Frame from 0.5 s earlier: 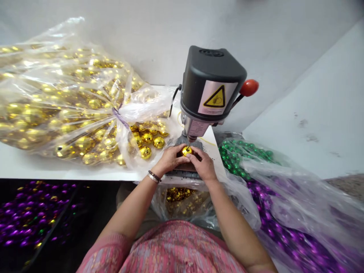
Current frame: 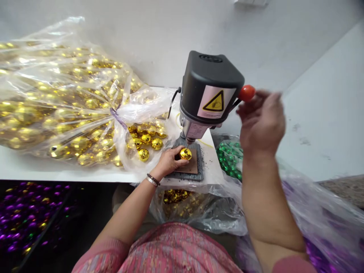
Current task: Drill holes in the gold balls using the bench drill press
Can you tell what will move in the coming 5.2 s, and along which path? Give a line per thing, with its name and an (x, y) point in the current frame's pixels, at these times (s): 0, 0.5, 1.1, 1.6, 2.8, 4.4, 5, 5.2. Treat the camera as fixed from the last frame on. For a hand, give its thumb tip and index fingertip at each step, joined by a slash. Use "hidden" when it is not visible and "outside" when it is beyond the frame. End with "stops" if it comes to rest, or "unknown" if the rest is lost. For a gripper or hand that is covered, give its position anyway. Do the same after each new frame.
gold ball: (185, 155) (186, 156) (186, 156) (187, 157) (183, 177) (176, 214) stops
gold ball: (157, 143) (157, 143) (157, 143) (157, 143) (157, 143) (171, 154) (177, 155) (179, 154)
drill press lever with red knob: (247, 93) (252, 111) (236, 146) (233, 150) (246, 124) (242, 128) (241, 95) (241, 86)
left hand: (186, 161)/(186, 149) (187, 162)/(186, 149) (187, 163)/(187, 151) (188, 163)/(187, 151) (182, 190)/(185, 169) (166, 150)/(169, 143) (181, 157)/(178, 151) (182, 158)/(178, 149)
right hand: (274, 95)/(248, 95) (251, 95)/(249, 88) (247, 136)/(234, 133) (244, 147)/(232, 145) (260, 101)/(246, 108) (260, 108)/(246, 112) unknown

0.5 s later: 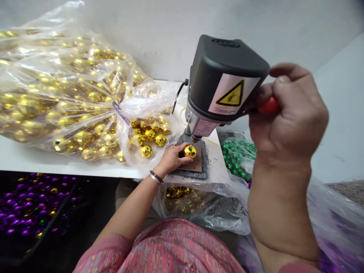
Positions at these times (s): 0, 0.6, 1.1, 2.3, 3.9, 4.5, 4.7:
gold ball: (190, 152) (189, 152) (190, 152) (186, 172) (178, 208) stops
gold ball: (160, 140) (160, 140) (160, 140) (160, 140) (174, 150) (181, 150) (183, 150)
drill press lever with red knob: (268, 105) (247, 144) (243, 147) (260, 120) (255, 124) (256, 86) (256, 75)
left hand: (191, 159)/(191, 145) (191, 159)/(191, 147) (192, 159)/(191, 147) (186, 187)/(189, 165) (170, 146)/(173, 139) (185, 154)/(183, 146) (186, 155)/(182, 144)
right hand: (274, 84)/(273, 76) (267, 134)/(250, 129) (261, 146)/(246, 143) (286, 91)/(268, 99) (289, 99)/(268, 104) unknown

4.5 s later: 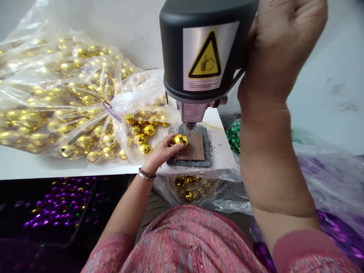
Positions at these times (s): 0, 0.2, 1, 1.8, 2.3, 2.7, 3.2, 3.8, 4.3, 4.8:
gold ball: (181, 141) (183, 140) (189, 141) (190, 141) (189, 141) (189, 142) (185, 160) hidden hidden hidden
gold ball: (149, 130) (149, 130) (149, 130) (149, 130) (149, 130) (149, 130) (149, 130) (154, 132) (157, 133) (167, 143)
drill press lever with red knob: (257, 49) (257, 36) (259, 49) (241, 134) (236, 137) (255, 101) (257, 88) (255, 93) (256, 97) (259, 98)
left hand: (184, 144)/(182, 137) (186, 145)/(182, 135) (191, 149)/(190, 133) (192, 149)/(191, 133) (192, 149)/(191, 135) (191, 151)/(191, 134) (185, 169)/(187, 149) (157, 139)/(160, 131) (160, 136)/(158, 128) (166, 146)/(169, 133)

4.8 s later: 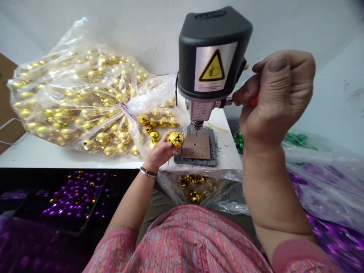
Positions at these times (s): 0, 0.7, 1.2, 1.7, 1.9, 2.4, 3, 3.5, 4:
gold ball: (176, 140) (183, 140) (190, 139) (195, 141) (195, 141) (197, 141) (197, 141) (197, 141) (191, 153)
drill press lever with red knob: (257, 97) (255, 48) (256, 46) (255, 49) (254, 50) (251, 115) (240, 131) (234, 137) (258, 91)
left hand: (175, 143)/(177, 132) (184, 142)/(182, 132) (194, 142)/(190, 132) (197, 149)/(195, 133) (198, 149)/(195, 133) (198, 149)/(196, 134) (198, 149)/(197, 134) (199, 150)/(197, 134) (192, 162)/(192, 145)
right hand: (277, 62)/(256, 72) outside/(263, 21) (260, 8)/(263, 16) unknown

